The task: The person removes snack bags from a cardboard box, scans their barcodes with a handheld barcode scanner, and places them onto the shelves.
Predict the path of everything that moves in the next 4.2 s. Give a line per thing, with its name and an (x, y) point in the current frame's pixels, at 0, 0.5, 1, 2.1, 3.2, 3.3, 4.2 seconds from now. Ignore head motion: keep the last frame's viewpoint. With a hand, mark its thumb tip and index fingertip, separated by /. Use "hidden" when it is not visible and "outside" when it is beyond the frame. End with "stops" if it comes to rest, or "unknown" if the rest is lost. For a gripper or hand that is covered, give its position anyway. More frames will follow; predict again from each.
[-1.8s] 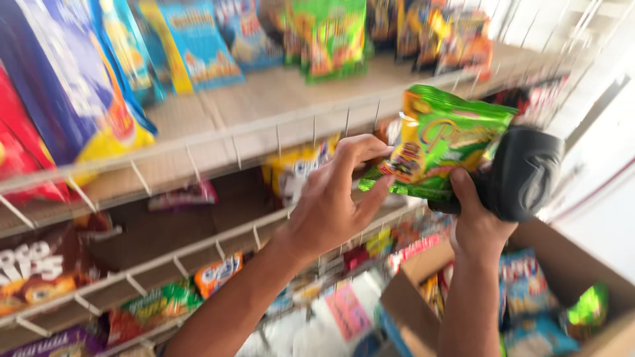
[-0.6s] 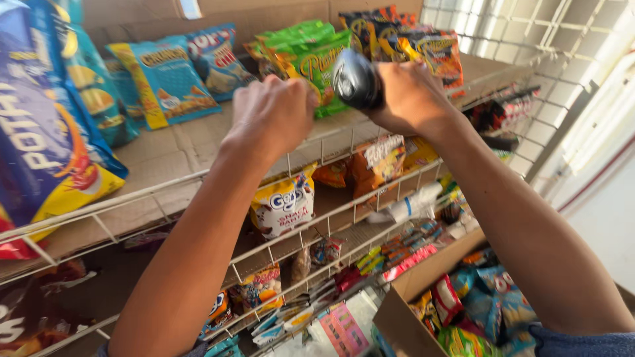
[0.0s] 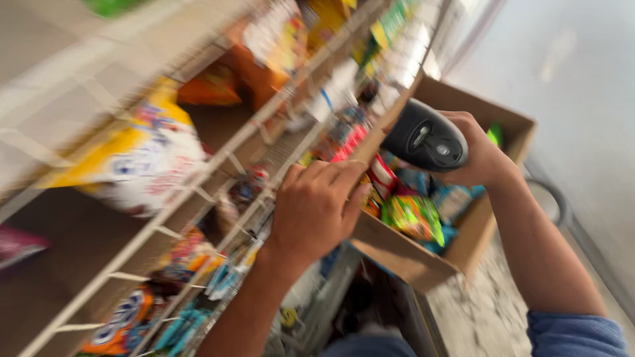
black handheld barcode scanner: (427, 137) (455, 201) (453, 212) (445, 261) (303, 298) (297, 290) (290, 345)
red Garuda Rosta snack bag: (382, 177) (382, 177) (397, 187) (359, 220) outside outside outside
black and orange Piattos snack bag: (371, 201) (371, 201) (371, 201) (389, 252) (281, 337) (270, 324) (241, 339)
left hand: (366, 186)/(370, 157) (405, 197)/(406, 174) (402, 204)/(407, 184) (369, 255)/(356, 222) outside outside outside
right hand: (407, 169)/(408, 138) (471, 222)/(451, 188) (482, 221)/(451, 200) (431, 265)/(418, 231) (293, 325)/(293, 315) (285, 312)/(285, 304) outside

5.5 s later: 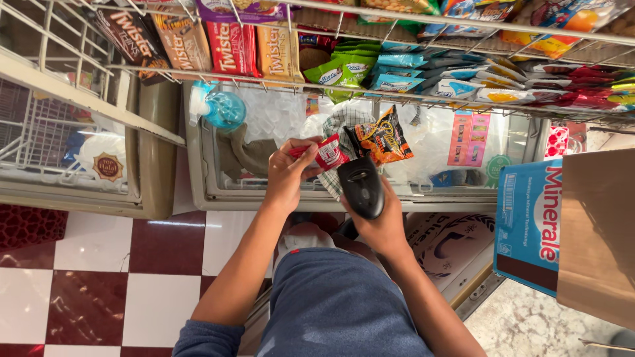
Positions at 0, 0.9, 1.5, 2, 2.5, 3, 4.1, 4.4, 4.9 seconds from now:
black handheld barcode scanner: (361, 186) (360, 179) (339, 164) (340, 163) (322, 166) (354, 148) (408, 56) (404, 63) (370, 62)
red Garuda Rosta snack bag: (323, 154) (319, 154) (307, 176) (300, 173) (287, 169) (296, 160) (328, 2) outside outside
black and orange Piattos snack bag: (382, 139) (382, 139) (396, 135) (390, 167) stops
checkered cloth: (339, 139) (339, 139) (339, 139) (351, 147) (301, 163) (330, 153) stops
left hand: (313, 147)/(314, 148) (314, 153)/(314, 151) (305, 172)/(302, 165) (297, 169)/(295, 165) (299, 174)/(296, 163) (288, 175)/(291, 160) (304, 51)/(281, 2) (319, 22)/outside (322, 5)/(302, 0)
right hand: (344, 198)/(354, 181) (342, 193)/(348, 182) (338, 175)/(342, 149) (346, 175)/(345, 157) (319, 184)/(318, 165) (337, 158)/(340, 151) (355, 74)/(388, 4) (357, 76)/(413, 0) (339, 78)/(374, 17)

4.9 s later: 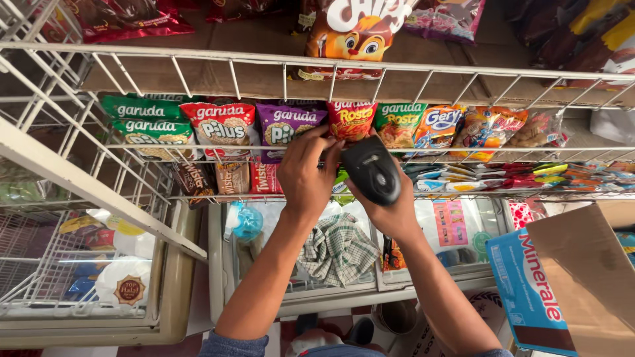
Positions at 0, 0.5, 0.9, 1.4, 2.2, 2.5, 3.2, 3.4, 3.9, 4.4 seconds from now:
black handheld barcode scanner: (372, 171) (364, 167) (366, 169) (403, 192) (424, 259) (422, 250) (431, 255) (437, 253) stops
red Garuda Rosta snack bag: (352, 121) (349, 118) (357, 116) (363, 141) (363, 141) (363, 141) (363, 141) (363, 141) hidden hidden
black and orange Piattos snack bag: (393, 255) (393, 255) (393, 255) (393, 255) (397, 240) (394, 243) (405, 247) (411, 248) (399, 260) (396, 266)
left hand: (339, 142)/(328, 141) (342, 139)/(332, 125) (348, 136)/(339, 127) (351, 151)/(344, 132) (390, 254)/(369, 228) (384, 247)/(377, 242) (390, 266)/(410, 260) (407, 283)/(414, 264) (397, 276)/(397, 247) (390, 280)/(388, 260)
right hand: (352, 182)/(370, 146) (352, 181)/(366, 139) (361, 178)/(375, 138) (379, 196)/(398, 167) (411, 259)/(411, 255) (411, 250)/(405, 244) (414, 254)/(411, 250) (414, 254)/(415, 248) (415, 261)/(422, 255) (412, 259)/(421, 254)

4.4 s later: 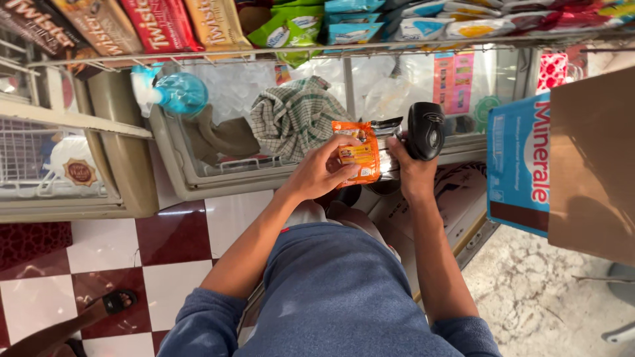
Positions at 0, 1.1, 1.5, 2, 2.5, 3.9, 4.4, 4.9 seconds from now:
black handheld barcode scanner: (425, 131) (393, 149) (392, 157) (371, 174) (375, 156) (373, 113) (468, 147) outside
black and orange Piattos snack bag: (365, 152) (355, 120) (351, 118) (358, 119) (317, 134) (313, 107) (416, 147) (516, 167)
checkered cloth: (296, 119) (296, 119) (296, 119) (296, 119) (296, 119) (339, 131) (361, 102) (361, 102)
left hand: (355, 169)/(356, 145) (353, 139)/(345, 119) (363, 153)/(362, 130) (356, 162)/(370, 132) (322, 152)/(324, 144) (300, 138)/(296, 107) (392, 177)/(413, 155) (484, 154)/(504, 127)
right hand: (390, 142)/(403, 135) (359, 158)/(367, 150) (370, 169)/(372, 165) (358, 191)/(366, 189) (356, 170)/(356, 168) (353, 125)/(356, 116) (427, 148)/(452, 135) (574, 194)/(582, 182)

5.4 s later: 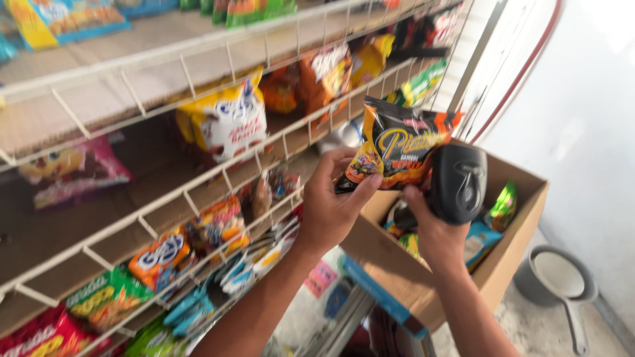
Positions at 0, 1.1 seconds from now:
black handheld barcode scanner: (458, 183) outside
black and orange Piattos snack bag: (402, 147) outside
left hand: (376, 178)/(362, 155) (363, 34)/outside
right hand: (408, 193)/(425, 176) outside

